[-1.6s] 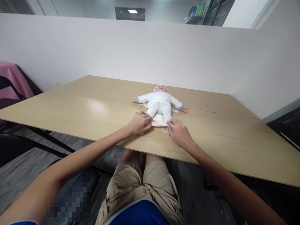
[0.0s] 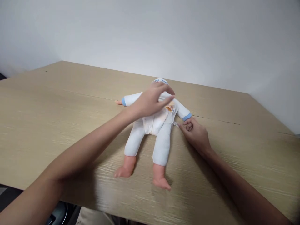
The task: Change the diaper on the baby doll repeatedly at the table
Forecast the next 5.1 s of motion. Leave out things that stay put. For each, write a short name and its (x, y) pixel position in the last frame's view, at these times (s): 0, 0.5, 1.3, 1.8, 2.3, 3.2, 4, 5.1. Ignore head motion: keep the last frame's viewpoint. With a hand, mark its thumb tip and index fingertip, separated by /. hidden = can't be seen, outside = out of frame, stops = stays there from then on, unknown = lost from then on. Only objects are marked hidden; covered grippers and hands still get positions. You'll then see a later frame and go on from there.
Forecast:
white disposable diaper: (158, 119) (154, 124) (155, 123) (152, 123) (152, 117) (152, 117) (149, 119) (154, 118)
left hand: (172, 96)/(172, 95) (174, 120)/(172, 110) (174, 121)/(173, 111) (171, 117)/(174, 99) (151, 99)/(152, 90) (130, 112)/(125, 114) (129, 102)/(122, 108) (150, 97)/(143, 105)
right hand: (179, 123)/(184, 125) (178, 124)/(184, 125) (184, 113)/(187, 121) (166, 103)/(170, 109) (163, 101)/(165, 106) (143, 104)/(147, 96) (134, 110)/(139, 112) (157, 98)/(153, 93)

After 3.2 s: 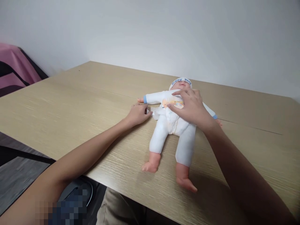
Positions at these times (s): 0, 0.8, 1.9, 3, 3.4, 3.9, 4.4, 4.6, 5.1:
left hand: (152, 112)/(147, 113) (153, 101)/(146, 107) (176, 98)/(169, 105) (176, 106)/(177, 106) (169, 136)/(165, 132) (170, 132)/(165, 132) (169, 133)/(166, 129) (170, 133)/(164, 125) (169, 131)/(162, 120)
right hand: (168, 105)/(172, 96) (158, 110)/(162, 112) (183, 99)/(179, 94) (181, 105)/(177, 105) (182, 140)/(182, 142) (178, 139)/(177, 137) (178, 141)/(180, 136) (179, 137)/(185, 132) (184, 134)/(190, 134)

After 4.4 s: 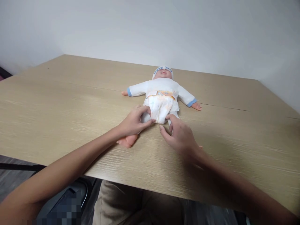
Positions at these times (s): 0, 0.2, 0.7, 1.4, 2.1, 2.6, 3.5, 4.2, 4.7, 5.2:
baby doll in white outfit: (161, 95) (161, 95) (161, 95) (161, 95) (161, 95) (161, 95) (161, 99) outside outside outside
left hand: (154, 120)/(151, 116) (155, 120)/(148, 113) (153, 118)/(147, 109) (154, 114)/(154, 112) (150, 110)/(149, 111) (144, 114)/(148, 111) (145, 95)/(144, 88) outside outside outside
right hand: (163, 126)/(164, 122) (163, 123)/(168, 117) (167, 119)/(173, 118) (167, 119)/(168, 122) (170, 117)/(172, 121) (181, 123)/(176, 120) (178, 96)/(181, 93) outside/(206, 221) (165, 217)/(158, 207) (156, 199)/(152, 195)

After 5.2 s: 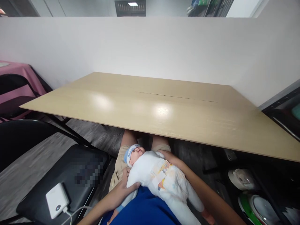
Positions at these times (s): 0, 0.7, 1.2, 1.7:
left hand: (139, 180)/(136, 173) (141, 178)/(142, 163) (160, 171)/(161, 169) (143, 195)/(146, 198)
right hand: (157, 158)/(155, 157) (165, 159)/(165, 163) (168, 154)/(170, 159) (159, 166)/(156, 165)

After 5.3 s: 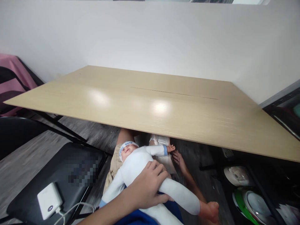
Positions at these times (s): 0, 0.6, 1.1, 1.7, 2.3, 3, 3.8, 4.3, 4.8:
baby doll in white outfit: (143, 174) (142, 173) (141, 177) (142, 186) (167, 148) (161, 121) (162, 99) (162, 93) (162, 93)
left hand: (172, 200)/(169, 180) (172, 200)/(169, 180) (163, 214)/(170, 189) (118, 179)/(116, 163) (145, 141)/(142, 126) (146, 109)/(140, 107) (150, 93)/(146, 91) (147, 90)/(144, 86) (146, 89)/(144, 85)
right hand: (177, 148)/(173, 149) (157, 155)/(153, 143) (145, 153)/(144, 149) (149, 155)/(147, 146) (185, 134)/(184, 131) (181, 117)/(183, 117) (174, 96)/(177, 96) (174, 92)/(177, 91) (175, 92)/(177, 91)

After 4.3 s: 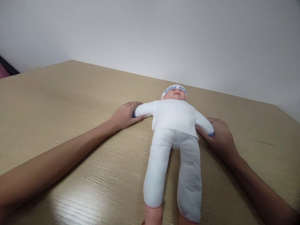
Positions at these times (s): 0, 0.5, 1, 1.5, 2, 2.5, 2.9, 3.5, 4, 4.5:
baby doll in white outfit: (175, 125) (174, 123) (173, 122) (177, 136) stops
left hand: (147, 116)/(143, 105) (145, 114)/(143, 103) (137, 115)/(132, 100) (115, 134)/(114, 125) outside outside unknown
right hand: (198, 126)/(199, 122) (198, 125)/(199, 120) (204, 132)/(208, 124) (228, 202)/(234, 186) outside unknown

